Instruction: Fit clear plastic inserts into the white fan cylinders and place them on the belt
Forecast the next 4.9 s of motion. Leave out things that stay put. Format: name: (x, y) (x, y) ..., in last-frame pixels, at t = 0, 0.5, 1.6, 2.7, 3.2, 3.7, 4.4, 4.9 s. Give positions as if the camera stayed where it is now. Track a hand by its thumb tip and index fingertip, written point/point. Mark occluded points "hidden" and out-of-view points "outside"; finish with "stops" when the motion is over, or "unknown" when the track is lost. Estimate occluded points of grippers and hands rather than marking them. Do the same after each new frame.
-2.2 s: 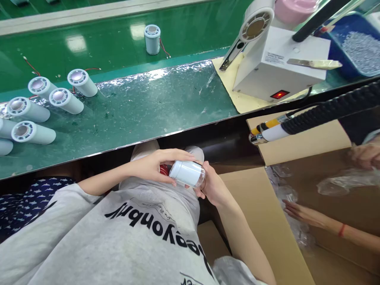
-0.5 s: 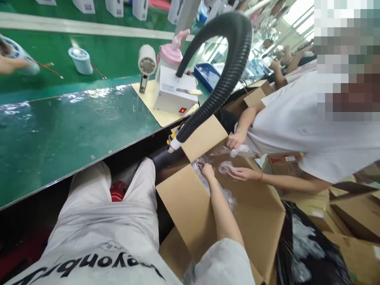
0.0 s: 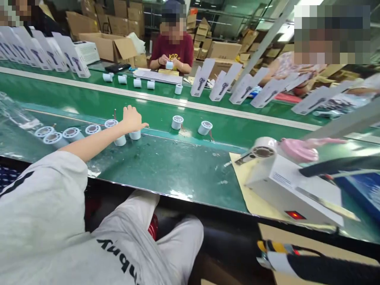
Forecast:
white fan cylinder: (120, 139) (157, 155) (171, 219) (163, 226) (170, 227) (174, 238) (174, 245) (174, 247)
white fan cylinder: (135, 132) (165, 148) (234, 175) stops
clear plastic insert: hidden hidden (181, 232) (186, 237) (181, 241) (183, 248) (186, 257) (186, 260)
left hand: (150, 125)/(139, 119) (160, 155)/(159, 147) (174, 234)/(181, 216) (176, 219)/(172, 227) (174, 240)/(179, 229) (166, 252)/(187, 233) (162, 260)/(191, 238) (162, 261)/(190, 241)

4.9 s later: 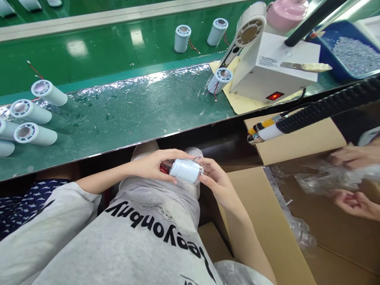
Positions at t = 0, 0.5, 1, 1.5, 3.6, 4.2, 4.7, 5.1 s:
white fan cylinder: (185, 171) (187, 172) (187, 174) (187, 170) (162, 32) stops
white fan cylinder: (220, 81) (220, 81) (220, 81) (220, 81) (207, 83) (175, 164) (183, 169) (184, 168)
clear plastic insert: hidden hidden hidden hidden (325, 189) (193, 168) (195, 170) (196, 173)
left hand: (180, 186)/(196, 161) (180, 187)/(197, 162) (179, 186)/(196, 164) (181, 183)/(193, 157) (209, 95)/(207, 91) (184, 163)/(185, 161) (182, 181)/(193, 158) (184, 179)/(194, 156)
right hand: (196, 174)/(194, 163) (202, 163)/(192, 169) (202, 159)/(182, 176) (190, 182)/(193, 166) (370, 192)/(320, 184) (184, 173)/(183, 172) (196, 165)/(195, 172) (190, 182)/(191, 167)

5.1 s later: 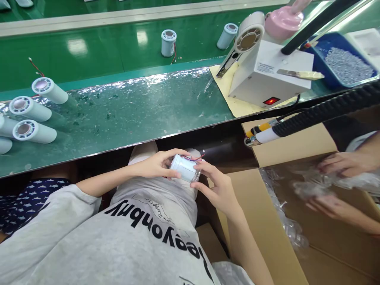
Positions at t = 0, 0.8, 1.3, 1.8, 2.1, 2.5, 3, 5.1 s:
white fan cylinder: (184, 169) (187, 170) (253, 151) (256, 154) (257, 169) (236, 186) (226, 189) (223, 166)
clear plastic insert: (195, 173) (198, 175) (235, 159) (234, 160) (236, 176) (227, 191) (224, 193) (223, 174)
left hand: (184, 179)/(193, 156) (179, 186)/(196, 156) (244, 151)/(240, 139) (234, 155)/(231, 141) (216, 174)/(230, 151) (202, 198)/(232, 172) (195, 200)/(225, 178) (211, 173)/(218, 161)
right hand: (189, 182)/(191, 167) (199, 175)/(195, 164) (244, 159)/(235, 155) (248, 157)/(231, 153) (249, 170)/(229, 165) (217, 199)/(222, 182) (228, 195)/(218, 178) (222, 157)/(210, 169)

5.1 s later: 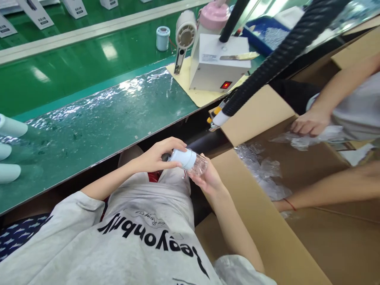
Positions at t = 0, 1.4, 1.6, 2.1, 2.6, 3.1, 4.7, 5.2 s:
white fan cylinder: (183, 158) (202, 136) (198, 146) (181, 173) (173, 181) (174, 180) hidden (98, 61)
white fan cylinder: (12, 127) (12, 127) (12, 127) (12, 127) (12, 127) (12, 127) hidden outside
clear plastic insert: (199, 165) (205, 146) (205, 154) (195, 178) (190, 186) (189, 182) hidden hidden
left hand: (182, 168)/(187, 154) (200, 146)/(211, 116) (190, 160)/(206, 124) (173, 192)/(192, 157) (165, 200)/(187, 168) (169, 195)/(184, 171) unknown
right hand: (195, 149)/(188, 163) (201, 130)/(190, 141) (201, 137)/(191, 145) (193, 175)/(189, 167) (192, 170)/(186, 177) (185, 164)/(176, 183) unknown

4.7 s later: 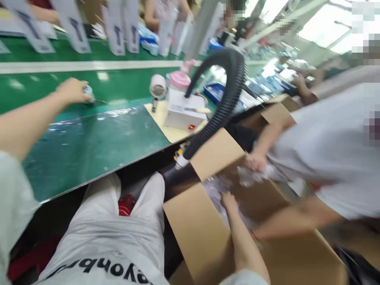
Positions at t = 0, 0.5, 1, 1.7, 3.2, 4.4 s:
white fan cylinder: hidden outside (64, 183) (126, 203) (126, 211) (127, 208)
clear plastic insert: hidden hidden hidden (135, 205) (138, 213) (138, 211)

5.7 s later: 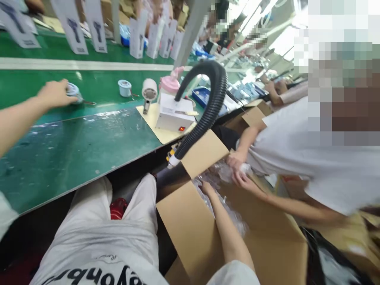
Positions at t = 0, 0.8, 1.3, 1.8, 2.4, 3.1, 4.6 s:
white fan cylinder: (73, 93) (81, 98) stops
white fan cylinder: hidden outside (75, 223) (98, 207) (108, 209) (111, 211) (113, 218)
clear plastic insert: hidden hidden (119, 191) (130, 192) (125, 206) (129, 210) (131, 217)
left hand: (84, 100)/(73, 92) outside (102, 202)/(107, 203) (113, 197)/(118, 197) (113, 225)/(125, 194) (110, 230)/(128, 190) (108, 239)/(127, 200)

